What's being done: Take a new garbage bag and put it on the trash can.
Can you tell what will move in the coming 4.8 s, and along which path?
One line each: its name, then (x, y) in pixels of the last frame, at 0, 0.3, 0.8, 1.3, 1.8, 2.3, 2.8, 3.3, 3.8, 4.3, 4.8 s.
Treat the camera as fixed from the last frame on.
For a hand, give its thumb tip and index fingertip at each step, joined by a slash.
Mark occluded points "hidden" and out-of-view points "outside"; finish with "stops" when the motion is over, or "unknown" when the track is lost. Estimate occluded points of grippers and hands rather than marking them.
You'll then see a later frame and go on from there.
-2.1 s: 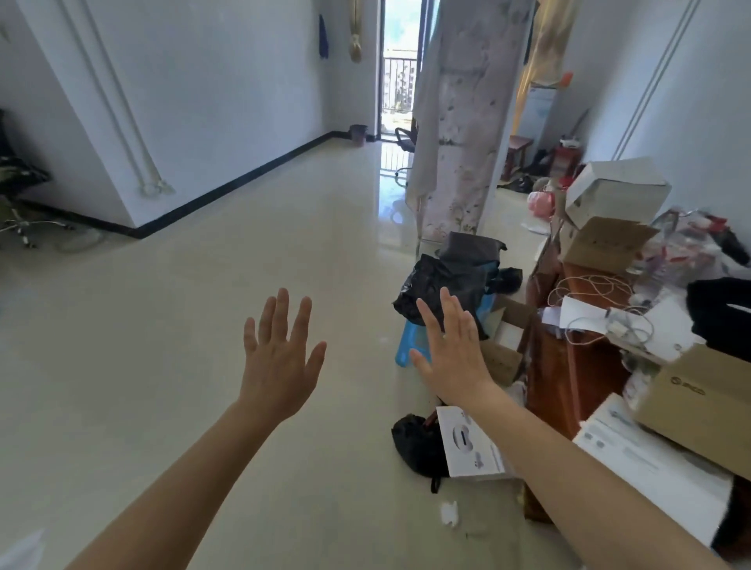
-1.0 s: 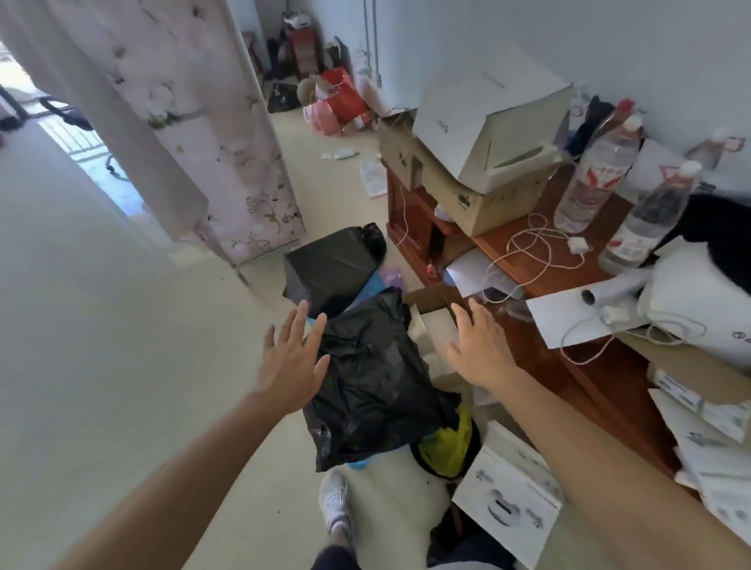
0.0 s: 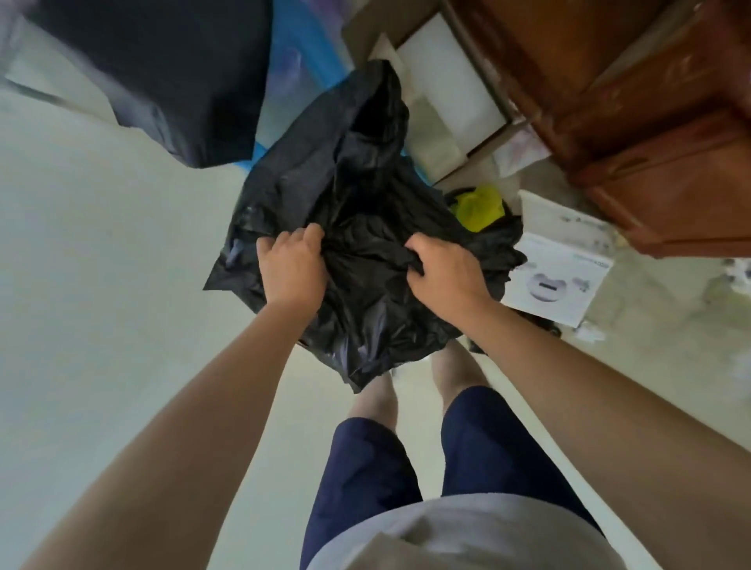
empty black garbage bag: (361, 241) (310, 221) (453, 66) hidden outside outside outside outside outside outside outside
left hand: (306, 254)/(312, 241) (189, 201)/(179, 190) (283, 6)/(197, 8) unknown
right hand: (410, 266)/(406, 249) (371, 234)/(400, 182) (720, 174)/outside unknown

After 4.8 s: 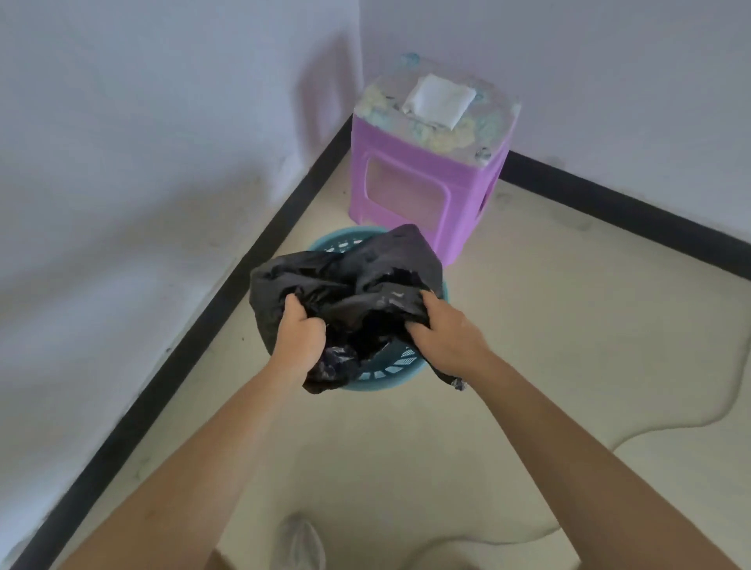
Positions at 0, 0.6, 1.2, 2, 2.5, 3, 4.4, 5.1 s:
empty black garbage bag: (352, 300) (363, 335) (352, 323) (369, 321) (361, 310) (362, 305) (375, 304) (374, 317)
left hand: (320, 327)/(322, 298) (367, 358)/(367, 364) (320, 299)/(327, 283) (300, 279)/(297, 277) (300, 246)/(296, 266) (277, 286)/(278, 284) (302, 347)/(303, 339) (292, 339)/(282, 334)
right hand: (410, 319)/(410, 305) (404, 330)/(381, 287) (422, 315)/(412, 303) (457, 271)/(466, 284) (420, 240)/(431, 261) (424, 262)/(433, 275) (454, 336)/(438, 345) (456, 336)/(458, 322)

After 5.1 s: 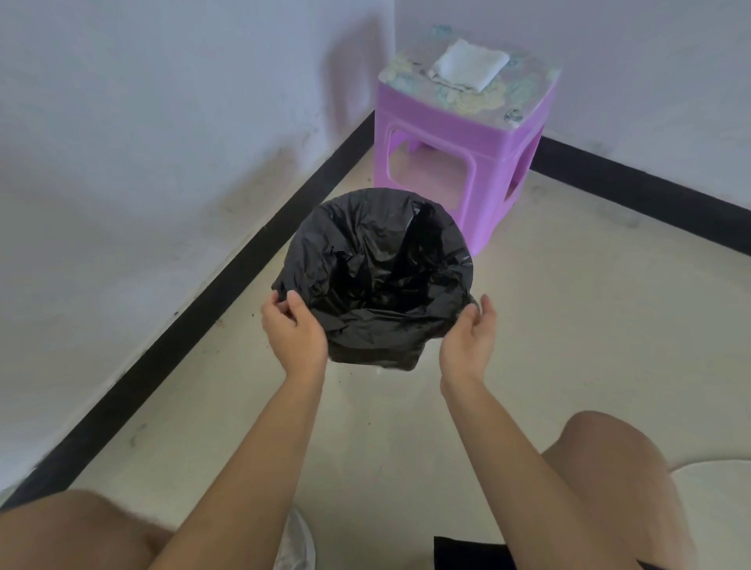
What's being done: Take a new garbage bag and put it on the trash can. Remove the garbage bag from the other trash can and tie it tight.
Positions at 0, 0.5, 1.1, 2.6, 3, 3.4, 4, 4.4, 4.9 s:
empty black garbage bag: (378, 276) (381, 285) (396, 327) (381, 268) (364, 251) (344, 205) (344, 205) (344, 205) hidden
blue mesh trash can: (379, 288) (381, 294) (396, 332) (381, 277) (363, 257) (338, 203) (338, 203) (338, 203) hidden
left hand: (289, 292)/(280, 291) (318, 313)/(296, 311) (392, 342)/(400, 318) (370, 302)/(354, 271) (351, 330)/(353, 306) (303, 194)/(287, 142) unknown
right hand: (471, 308)/(475, 296) (446, 308)/(462, 285) (483, 323)/(493, 282) (449, 294)/(480, 263) (436, 263)/(448, 259) (436, 173)/(483, 123) unknown

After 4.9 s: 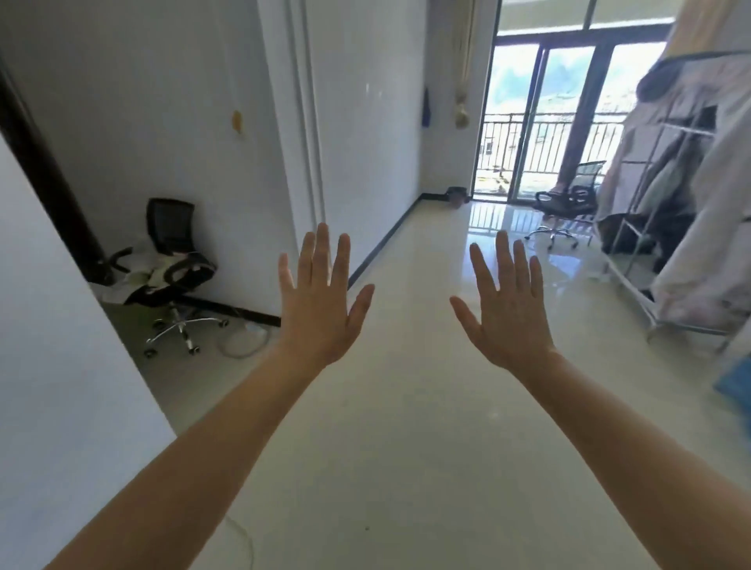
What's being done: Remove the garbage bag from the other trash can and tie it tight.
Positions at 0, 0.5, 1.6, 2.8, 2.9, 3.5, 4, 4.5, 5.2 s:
left hand: (367, 285)/(339, 240) (426, 226)/(412, 199) (436, 150)/(431, 138) (451, 136)/(449, 129) (450, 135)/(448, 129) (462, 133)/(460, 129) (456, 130)/(454, 127) (456, 135)/(454, 132) (456, 152)/(454, 152)
right hand: (459, 296)/(482, 247) (478, 235)/(492, 204) (460, 152)/(468, 139) (469, 137)/(474, 128) (468, 138)/(472, 129) (476, 135)/(481, 130) (469, 134)/(473, 129) (471, 138)/(475, 135) (469, 156)/(474, 156)

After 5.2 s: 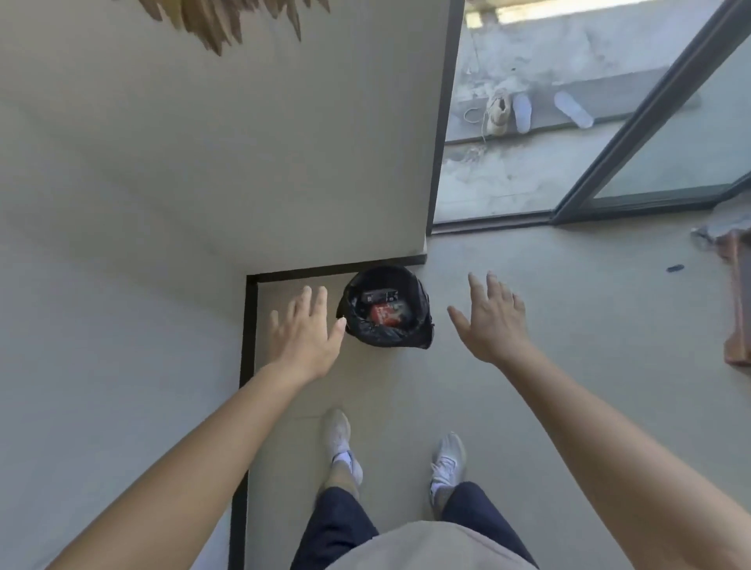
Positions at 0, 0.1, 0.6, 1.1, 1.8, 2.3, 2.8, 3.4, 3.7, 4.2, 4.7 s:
black garbage bag with trash: (385, 307) (385, 307) (385, 307) (386, 304) (389, 302) (382, 300) (386, 295) (377, 314) (383, 318) (386, 318) (385, 324)
left hand: (340, 315)/(319, 283) (346, 314)/(328, 289) (336, 315)/(335, 326) (335, 304)/(340, 306) (367, 281)/(368, 287) (339, 272)/(334, 277) (375, 283)/(340, 260) (369, 280)/(364, 277) (373, 279)/(368, 284) (358, 289)/(367, 290) (384, 317)/(387, 311)
right hand: (452, 304)/(475, 272) (447, 305)/(472, 280) (424, 311)/(436, 320) (430, 290)/(415, 292) (425, 283)/(430, 283) (418, 263)/(413, 268) (400, 302)/(418, 282) (388, 293)/(391, 294) (388, 300)/(391, 297) (412, 286)/(403, 290) (393, 304)/(398, 306)

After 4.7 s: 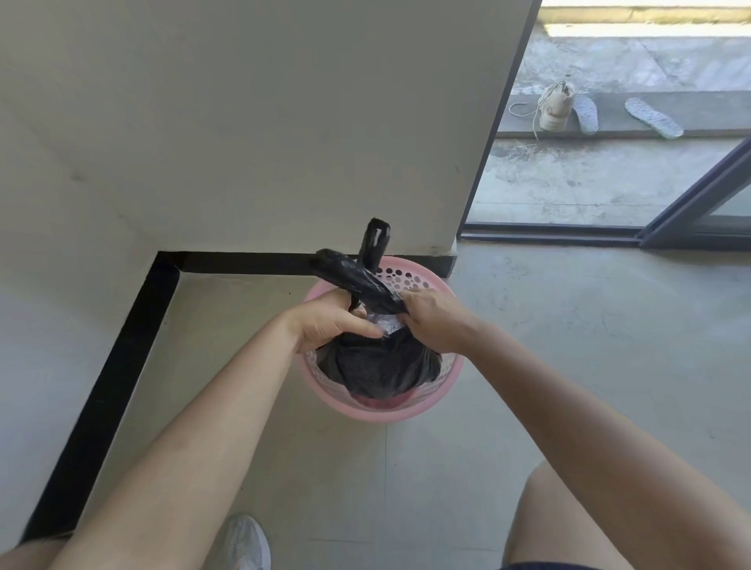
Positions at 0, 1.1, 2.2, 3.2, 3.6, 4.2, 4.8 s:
black garbage bag with trash: (378, 350) (382, 354) (367, 345) (359, 361) (358, 363) (366, 351) (367, 357)
left hand: (380, 333)/(386, 321) (388, 286)/(388, 298) (342, 284)/(358, 286) (331, 305)/(330, 292) (322, 314)/(315, 300) (310, 273)/(323, 283) (267, 309)/(272, 323)
right hand: (399, 311)/(410, 317) (429, 269)/(417, 267) (401, 300)/(392, 270) (369, 350)/(371, 347) (364, 325)/(353, 332) (399, 277)/(396, 289) (448, 304)/(454, 306)

